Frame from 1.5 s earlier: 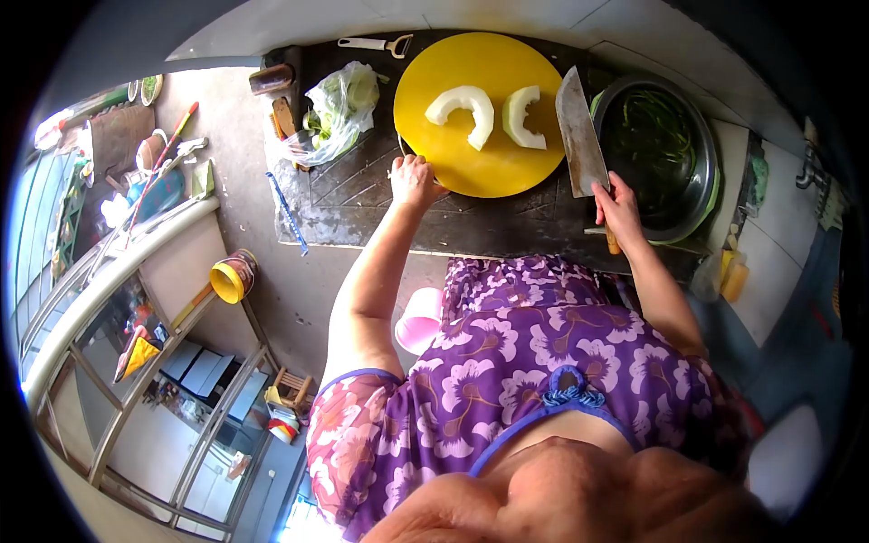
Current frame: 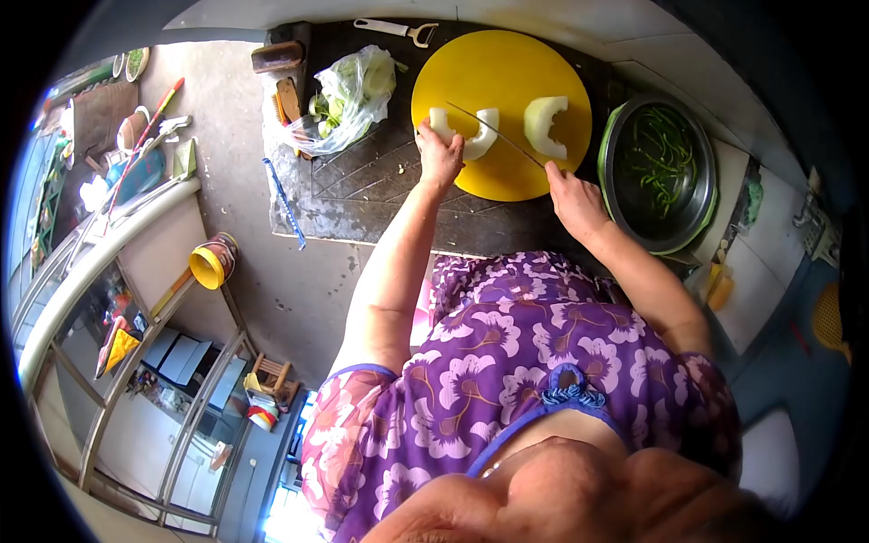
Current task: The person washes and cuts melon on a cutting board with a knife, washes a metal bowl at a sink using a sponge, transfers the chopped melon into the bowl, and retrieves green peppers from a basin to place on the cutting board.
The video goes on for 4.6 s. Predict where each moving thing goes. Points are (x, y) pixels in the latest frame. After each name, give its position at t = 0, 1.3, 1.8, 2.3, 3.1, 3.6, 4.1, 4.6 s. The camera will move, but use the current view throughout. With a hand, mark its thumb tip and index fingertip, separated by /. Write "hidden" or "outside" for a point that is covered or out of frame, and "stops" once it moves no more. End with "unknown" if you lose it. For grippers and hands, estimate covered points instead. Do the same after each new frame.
kitchen knife: (505, 138) (496, 137) (493, 138) (479, 143) (480, 146) (493, 151) (489, 159) (494, 161)
curved white melon slice: (467, 141) (466, 141) (459, 140) (464, 133) (464, 138) (479, 153) (475, 152) (476, 159)
left hand: (461, 137)/(430, 118) (455, 125)/(435, 119) (443, 132)/(424, 137) (448, 131)/(437, 143) (454, 144)/(450, 141) (474, 175)/(466, 161) stops
right hand: (559, 186)/(551, 167) (540, 192)/(540, 171) (529, 183)/(533, 173) (526, 188)/(518, 165) (526, 185)/(522, 169) (543, 192)/(540, 177) (544, 198)/(533, 173) (555, 207)/(543, 182)

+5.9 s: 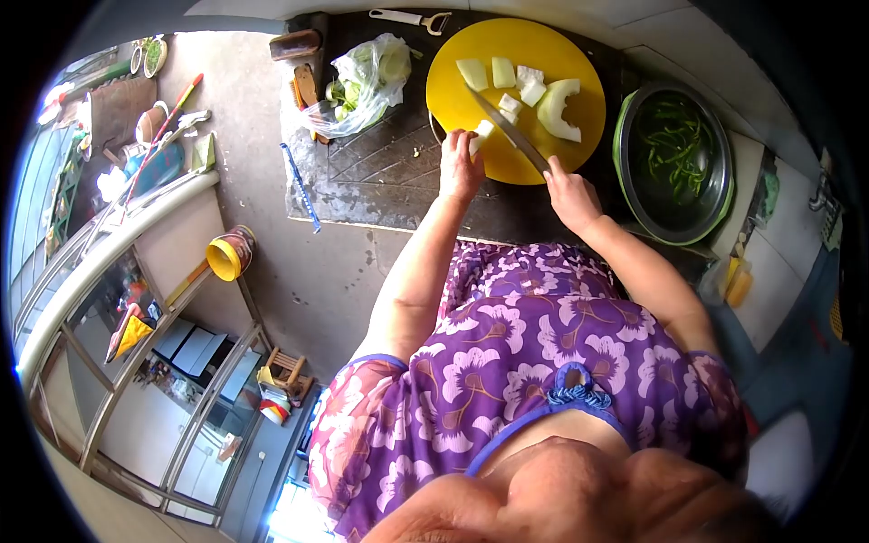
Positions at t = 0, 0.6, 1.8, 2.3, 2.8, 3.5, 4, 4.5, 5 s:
kitchen knife: (511, 132) (492, 138) (518, 140) (490, 135) (486, 126) (524, 118) (517, 153) (511, 126) (495, 133)
pale melon chunk: (472, 73) (472, 73) (453, 113) (476, 128) (477, 127) hidden hidden hidden hidden
pale melon chunk: (502, 72) (502, 72) (502, 72) (502, 72) (502, 72) (502, 72) (465, 71) (489, 137) (487, 139)
left hand: (480, 151)/(473, 133) (479, 154)/(467, 142) (458, 119)/(449, 103) (472, 148)/(473, 141) (471, 147)/(472, 140) (477, 97)/(472, 86) (464, 57)/(457, 61) (477, 134)/(469, 133) (478, 143)/(469, 141)
right hand: (549, 176)/(551, 163) (539, 177)/(537, 163) (549, 180)/(554, 168) (542, 177)/(536, 157) (541, 173)/(531, 149) (551, 168)/(557, 157) (556, 191)/(558, 181) (548, 165)/(549, 155) (550, 177)/(539, 152)

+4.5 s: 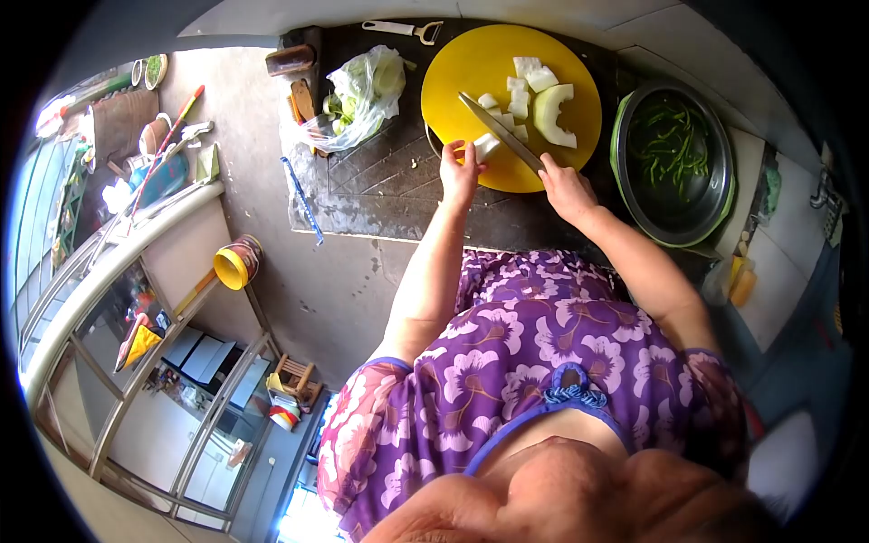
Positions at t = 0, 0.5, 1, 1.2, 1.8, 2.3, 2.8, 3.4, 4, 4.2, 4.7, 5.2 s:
kitchen knife: (505, 134) (490, 143) (484, 146) (492, 129) (605, 120) (597, 128) (571, 124) (503, 157) (489, 156) (500, 150) (549, 148) (511, 151)
pale melon chunk: (485, 147) (482, 148) (480, 143) (473, 130) hidden hidden hidden hidden hidden hidden hidden hidden
square white melon chunk: (527, 67) (527, 67) (527, 67) (527, 67) (527, 67) (527, 67) (527, 67) (527, 67) (527, 67) (527, 67) (514, 63) (442, 106)
left hand: (473, 143)/(465, 143) (474, 152)/(465, 151) (472, 149)/(463, 150) (468, 126)/(457, 128) (553, 90)/(534, 75) (533, 91)/(537, 68) (507, 97)/(494, 78) (481, 164)/(472, 154) (481, 163)/(470, 155) (487, 156)/(475, 146) (516, 72)/(507, 51) (450, 117)/(425, 110)
right hand: (544, 173)/(545, 163) (547, 184)/(535, 160) (540, 181)/(529, 161) (531, 170)/(536, 161) (615, 170)/(624, 160) (605, 179)/(618, 167) (587, 173)/(596, 161) (554, 198)/(548, 178) (548, 196)/(536, 171) (548, 188)/(545, 172) (577, 195)/(583, 188) (553, 184)/(555, 177)

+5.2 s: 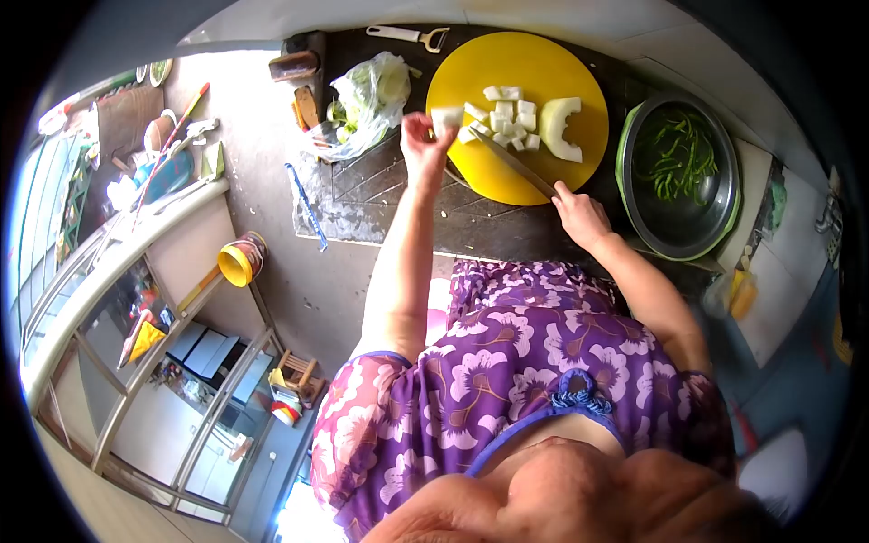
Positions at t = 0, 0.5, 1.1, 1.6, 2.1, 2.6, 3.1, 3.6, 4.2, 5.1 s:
kitchen knife: (516, 164) (492, 174) (498, 176) (504, 169) (496, 172) (511, 141) (617, 139) (516, 181) (503, 164) (506, 153)
curved pale green melon slice: (554, 129) (554, 129) (554, 129) (554, 129) (554, 129) (554, 129) (562, 124) (507, 185) (505, 179) (499, 175)
square white melon chunk: (447, 121) (492, 173) (489, 175) (493, 176) (496, 172) hidden hidden hidden hidden hidden
left hand: (455, 129)/(430, 122) (486, 175)/(483, 183) (483, 182)/(467, 167) (496, 187)/(484, 169) (502, 182)/(482, 171) (504, 144)/(481, 128) (565, 130)/(547, 110) (502, 188)/(502, 184) (511, 208)/(483, 191) (506, 192)/(484, 175)
right hand: (557, 199)/(560, 191) (541, 210)/(543, 203) (546, 207)/(543, 194) (545, 212)/(551, 207) (555, 202)/(542, 179) (562, 182)/(561, 172) (625, 190)/(635, 180) (571, 207)/(567, 195) (564, 191)/(549, 168) (554, 182)/(555, 172)

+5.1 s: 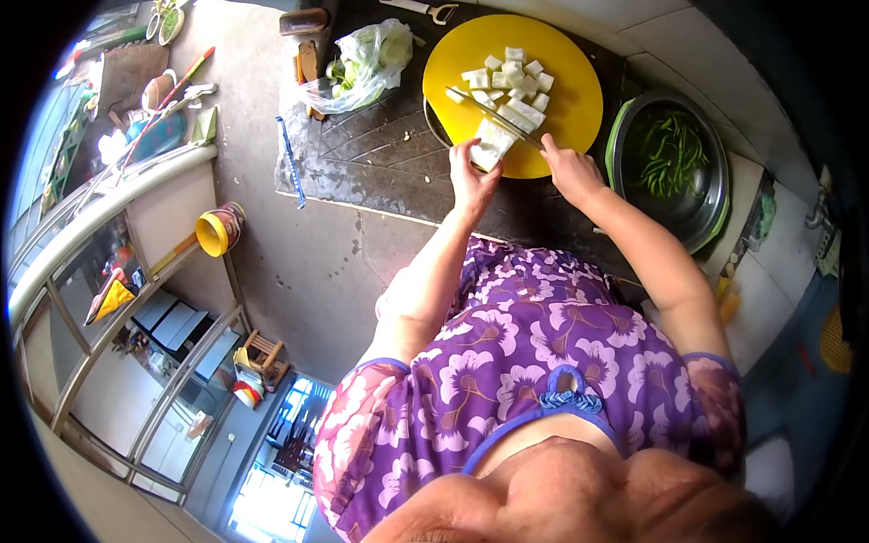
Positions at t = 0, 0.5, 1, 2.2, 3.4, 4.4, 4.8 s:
kitchen knife: (501, 121) (479, 120) (481, 136) (486, 137) (564, 190) (499, 139) (487, 138)
left hand: (497, 161)/(476, 141) (492, 167)/(468, 146) (494, 162)/(469, 143) (477, 160)/(475, 140) (480, 157)/(504, 114) (496, 166)/(481, 139) (497, 164)/(483, 139)
right hand: (547, 155)/(549, 145) (532, 152)/(528, 135) (536, 171)/(527, 149) (528, 168)/(532, 161) (593, 221)/(583, 197) (553, 187)/(544, 166) (538, 178)/(530, 153)

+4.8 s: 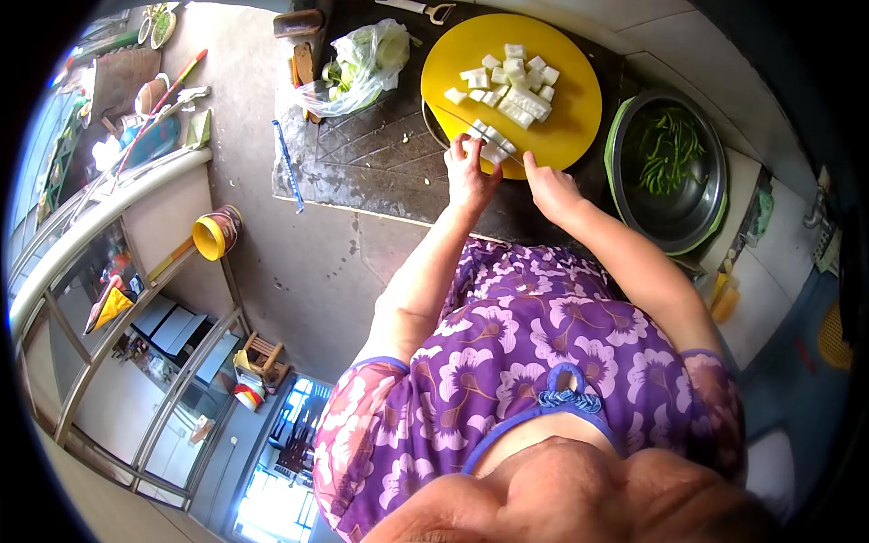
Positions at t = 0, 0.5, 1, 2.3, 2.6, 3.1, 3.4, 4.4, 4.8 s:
kitchen knife: (486, 140) (493, 132) (478, 130) (579, 145) (585, 145) (596, 151) (593, 157) (514, 133) (516, 140)
left hand: (497, 166)/(483, 141) (497, 161)/(479, 137) (503, 157)/(482, 131) (518, 125)/(539, 93) (537, 134)/(549, 103) (559, 151)/(558, 121) (559, 156)/(556, 127) (513, 169)/(482, 132) (510, 175)/(484, 136)
right hand: (538, 179)/(530, 154) (545, 173)/(539, 153) (530, 160)/(522, 141) (595, 195)/(600, 190) (598, 191)/(601, 184) (611, 196)/(612, 188) (608, 201)/(610, 193) (564, 161)/(558, 152) (562, 166)/(556, 156)

